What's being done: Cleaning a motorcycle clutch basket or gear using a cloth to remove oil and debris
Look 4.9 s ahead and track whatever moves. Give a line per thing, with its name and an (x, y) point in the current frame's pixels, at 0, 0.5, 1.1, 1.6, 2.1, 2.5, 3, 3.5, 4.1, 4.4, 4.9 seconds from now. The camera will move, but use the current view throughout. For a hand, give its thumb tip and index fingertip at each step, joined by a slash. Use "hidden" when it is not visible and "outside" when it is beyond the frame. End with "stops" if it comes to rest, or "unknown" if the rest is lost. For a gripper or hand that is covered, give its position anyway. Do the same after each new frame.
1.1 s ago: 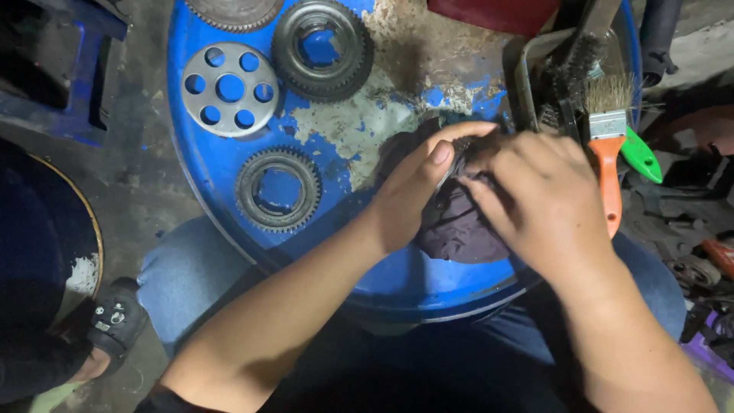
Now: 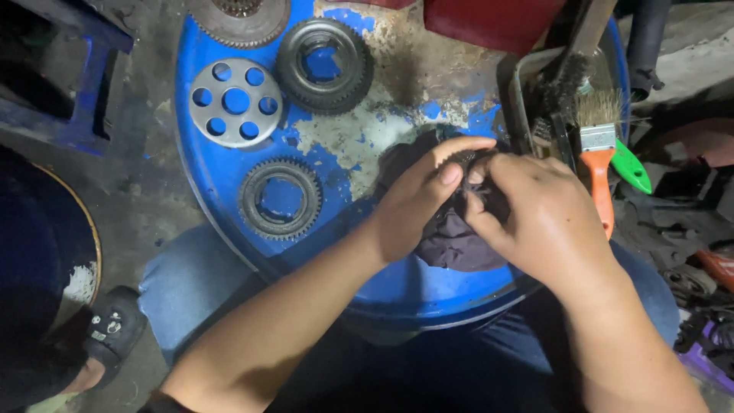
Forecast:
dark steel toothed gear: (461, 181) (456, 178) (453, 177) (451, 179) (450, 179) (451, 182) (457, 188) (456, 183) (451, 178) (450, 179) (445, 176)
dark purple cloth rag: (462, 235) (456, 233) (455, 229) (450, 234) (461, 223) (469, 218) (466, 228) (463, 228) (458, 229) (450, 231) (457, 228)
left hand: (459, 165)/(491, 144) (448, 160)/(493, 143) (436, 155)/(492, 143) (434, 159)/(486, 142) (436, 152)/(485, 137) (440, 157)/(510, 149) (452, 168)/(497, 153) (446, 158)/(486, 143) (434, 151)/(485, 141) (436, 151)/(488, 145) (425, 130)/(481, 133)
right hand: (469, 196)/(491, 191) (460, 203)/(451, 197) (445, 205)/(450, 179) (432, 222)/(432, 212) (465, 167)/(483, 159) (487, 158)/(499, 162) (471, 187)/(482, 182) (475, 188)/(480, 181) (459, 191)/(462, 184) (439, 219)/(438, 215) (450, 214)/(453, 206)

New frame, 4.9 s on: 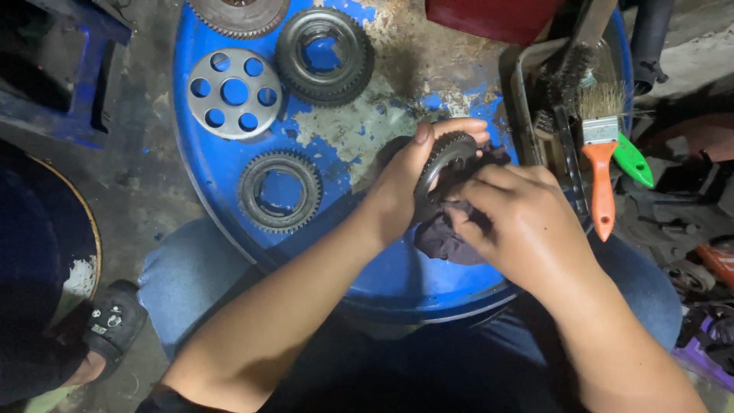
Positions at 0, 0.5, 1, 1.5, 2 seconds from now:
dark purple cloth rag: (456, 223) (470, 216) (445, 230) (453, 226) (454, 225)
right hand: (450, 209)/(453, 201) (490, 164)/(500, 158) (428, 224)/(425, 218) (452, 210)/(463, 202) (443, 203)/(446, 203)

